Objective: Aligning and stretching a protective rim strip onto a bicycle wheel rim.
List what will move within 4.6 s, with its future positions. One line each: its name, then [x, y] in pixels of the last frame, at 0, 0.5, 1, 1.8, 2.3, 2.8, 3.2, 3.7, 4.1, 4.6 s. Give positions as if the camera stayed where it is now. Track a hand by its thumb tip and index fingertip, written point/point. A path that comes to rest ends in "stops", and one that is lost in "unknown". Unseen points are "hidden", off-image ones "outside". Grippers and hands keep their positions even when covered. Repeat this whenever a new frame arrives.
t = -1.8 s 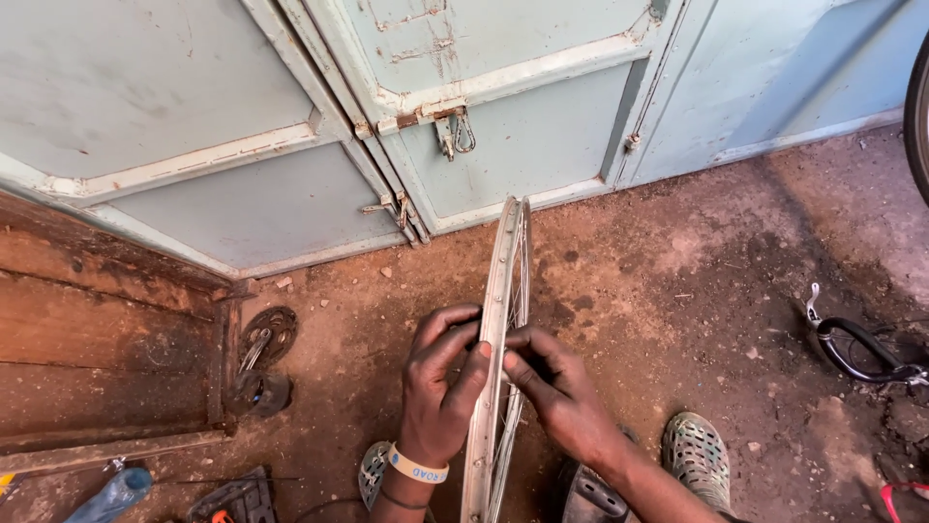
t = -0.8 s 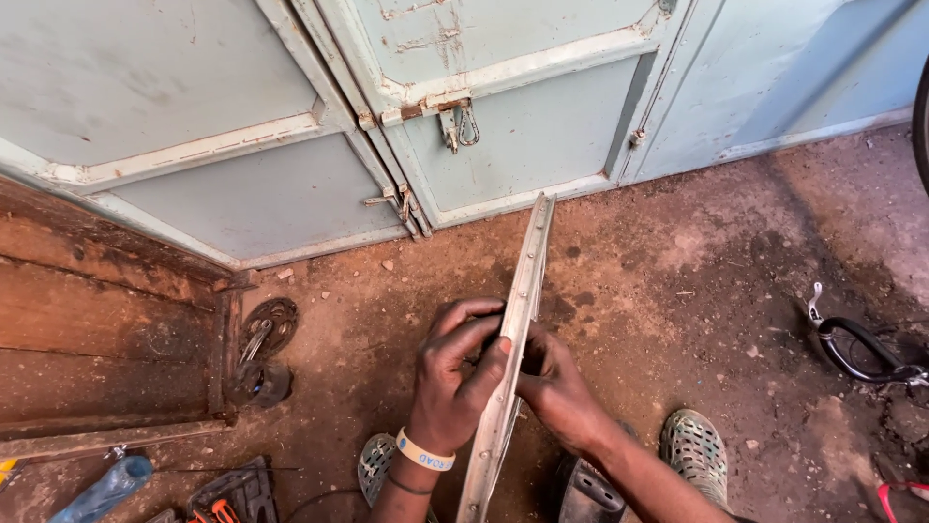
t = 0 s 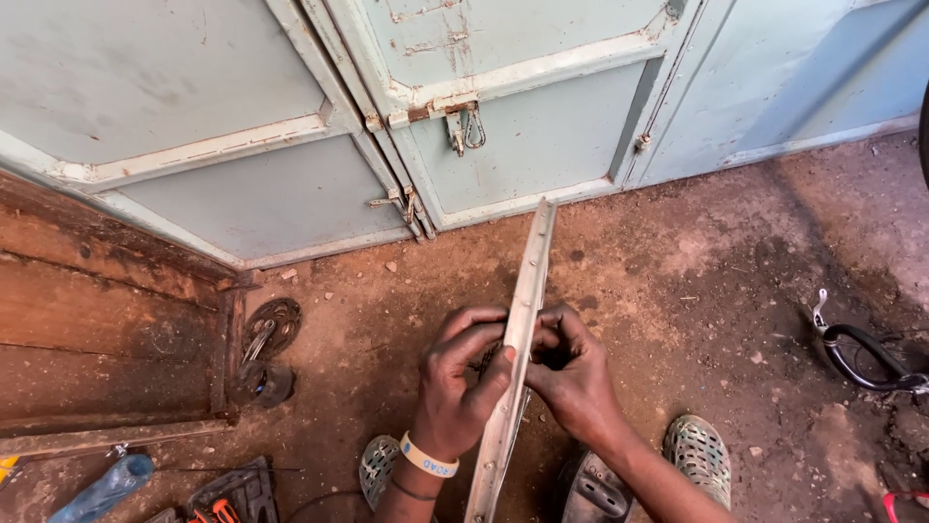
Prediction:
left hand: [512, 357]/[522, 332] [515, 356]/[520, 340] [504, 341]/[513, 324] [509, 341]/[517, 317] [532, 375]/[535, 317] [513, 358]/[511, 321] [500, 353]/[502, 310] [533, 356]/[522, 319] [532, 362]/[524, 324] [514, 353]/[503, 334]
right hand: [509, 366]/[527, 336] [513, 373]/[508, 350] [508, 374]/[503, 328] [511, 368]/[521, 371] [518, 350]/[510, 338] [523, 367]/[529, 300] [524, 348]/[518, 348] [522, 346]/[540, 309] [521, 358]/[507, 309] [540, 335]/[514, 304]

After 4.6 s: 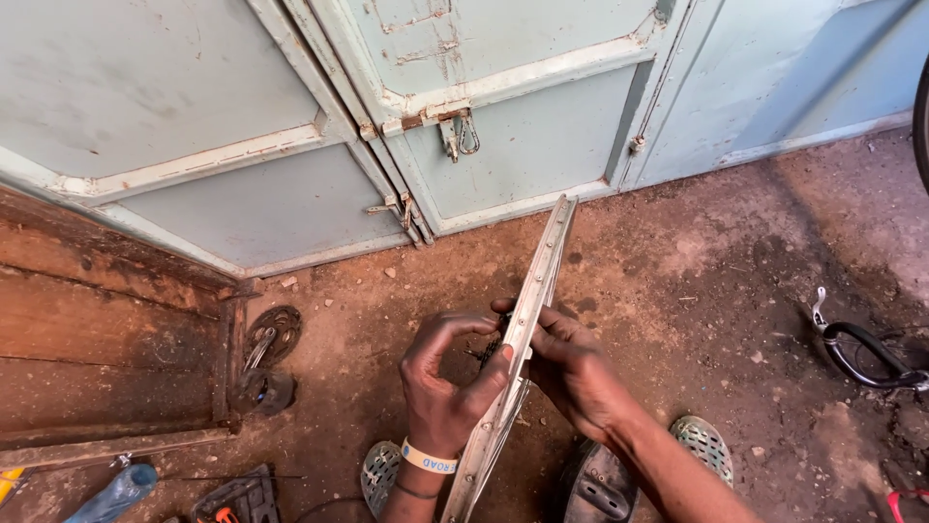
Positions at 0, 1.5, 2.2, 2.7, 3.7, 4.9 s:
small silver spoke wrench: hidden hidden [528, 329] [518, 334] [496, 342] [506, 341]
left hand: [504, 354]/[492, 335] [508, 364]/[499, 338] [496, 345]/[495, 314] [505, 345]/[510, 317] [480, 343]/[484, 326] [490, 344]/[496, 322]
right hand: [531, 336]/[506, 306] [522, 348]/[523, 328] [533, 327]/[529, 312] [523, 339]/[517, 335] [497, 353]/[487, 346] [492, 368]/[508, 370]

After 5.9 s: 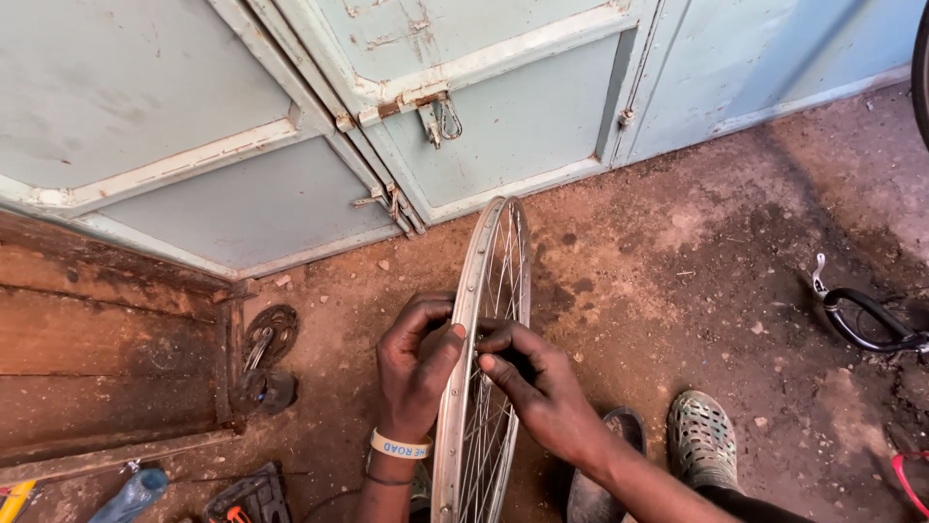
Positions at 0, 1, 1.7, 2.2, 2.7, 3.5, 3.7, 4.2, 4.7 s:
small silver spoke wrench: [478, 340] [503, 329] [494, 344] [483, 355] [486, 352] [481, 349] [486, 353] hidden hidden
left hand: [462, 337]/[466, 320] [469, 367]/[482, 331] [481, 339]/[474, 323] [461, 334]/[468, 310] [469, 350]/[468, 309] [462, 339]/[461, 305] [461, 334]/[464, 312] [489, 332]/[487, 313] [464, 327]/[465, 311]
right hand: [480, 364]/[476, 363] [498, 344]/[508, 329] [487, 367]/[488, 340] [478, 373]/[479, 361] [478, 364]/[500, 348] [485, 359]/[483, 363] [481, 367]/[487, 363] [490, 336]/[494, 318] [491, 351]/[484, 321]

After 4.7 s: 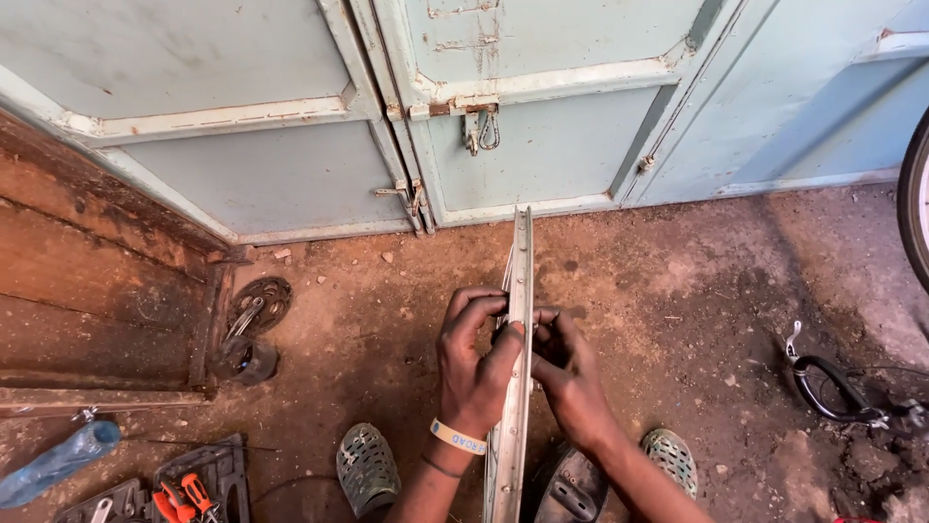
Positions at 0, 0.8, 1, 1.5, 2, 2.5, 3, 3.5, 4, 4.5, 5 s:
left hand: [517, 327]/[518, 312] [530, 345]/[525, 333] [529, 344]/[527, 330] [500, 327]/[496, 319] [514, 338]/[508, 330] [520, 337]/[511, 347] [517, 333]/[520, 315] [502, 319]/[503, 310] [536, 335]/[533, 325] [540, 340]/[535, 321] [513, 324]/[518, 341]
right hand: [523, 357]/[520, 326] [514, 348]/[517, 334] [512, 355]/[506, 353] [517, 357]/[509, 350] [525, 350]/[537, 334] [528, 348]/[536, 334] [523, 360]/[519, 312] [517, 356]/[512, 334] [543, 351]/[551, 323] [519, 354]/[523, 322] [534, 358]/[525, 366]

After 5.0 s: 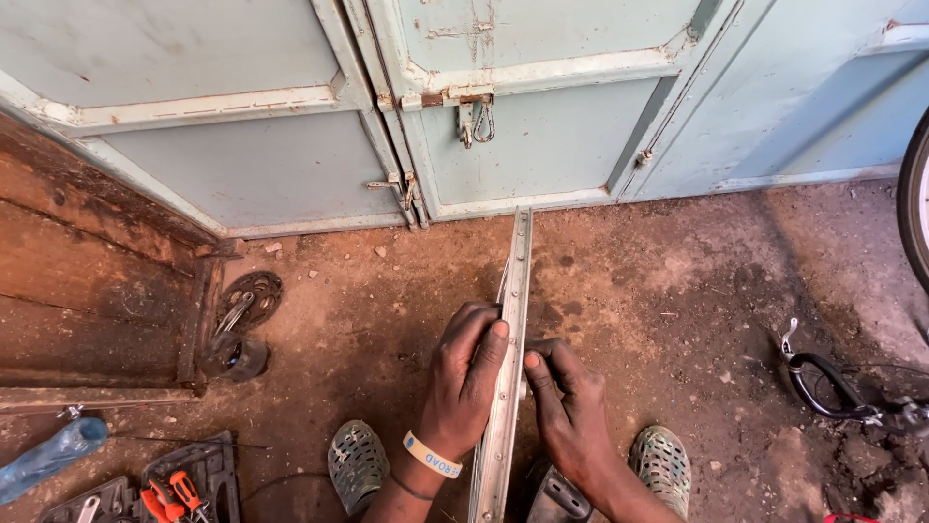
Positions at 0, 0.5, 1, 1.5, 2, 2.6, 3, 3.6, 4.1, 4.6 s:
silver bicycle wheel without tire: [507, 368] [515, 370] [520, 369] [517, 370] [512, 373] [529, 384] [504, 376] [503, 373] [508, 374] [514, 373]
small silver spoke wrench: hidden [538, 361] hidden hidden hidden hidden hidden hidden [520, 367] hidden
left hand: [503, 326]/[509, 343] [516, 337]/[524, 339] [523, 351]/[528, 331] [518, 347]/[524, 330] [520, 366]/[516, 350] [527, 398]/[525, 380] [502, 364]/[503, 350] [501, 363]/[496, 354] [507, 361]/[499, 348] [515, 364]/[518, 341]
right hand: [526, 360]/[517, 367] [518, 368]/[537, 339] [522, 375]/[522, 341] [529, 386]/[519, 344] [525, 380]/[504, 351] [533, 409]/[520, 400] [526, 390]/[507, 351] [514, 366]/[506, 361] [524, 367]/[516, 366] [527, 363]/[521, 364]

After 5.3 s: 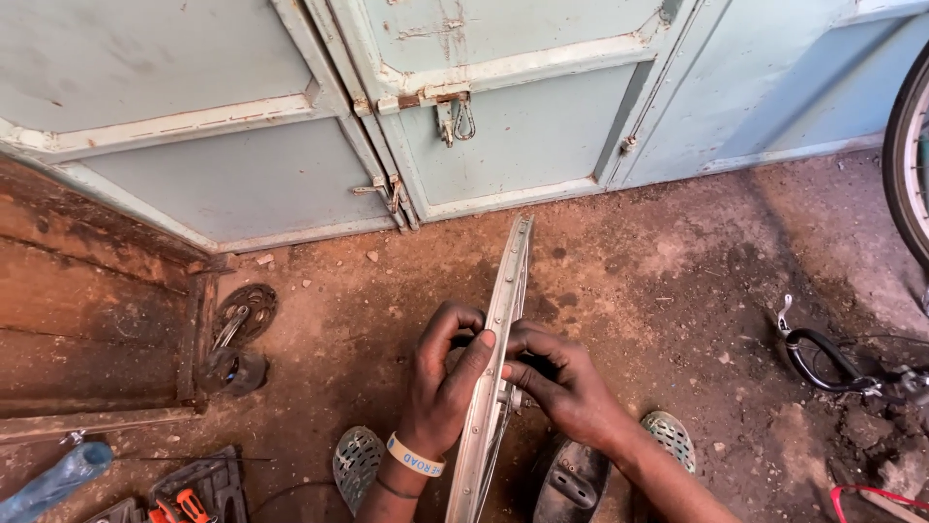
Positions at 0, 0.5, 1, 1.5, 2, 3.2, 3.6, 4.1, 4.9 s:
silver bicycle wheel without tire: [493, 369] [493, 371] [497, 369] [502, 368] [502, 369] [503, 370] [496, 367] [514, 368] [515, 367]
left hand: [488, 342]/[487, 339] [490, 345]/[488, 340] [495, 347]/[493, 318] [492, 333]/[497, 315] [498, 343]/[499, 319] [500, 341]/[505, 309] [494, 331]/[497, 303] [512, 333]/[505, 305] [509, 325]/[517, 306]
right hand: [503, 372]/[498, 369] [507, 367]/[499, 358] [516, 346]/[512, 336] [508, 352]/[498, 333] [511, 358]/[502, 333] [510, 354]/[504, 337] [506, 355]/[503, 339] [525, 344]/[523, 313] [529, 337]/[526, 319]

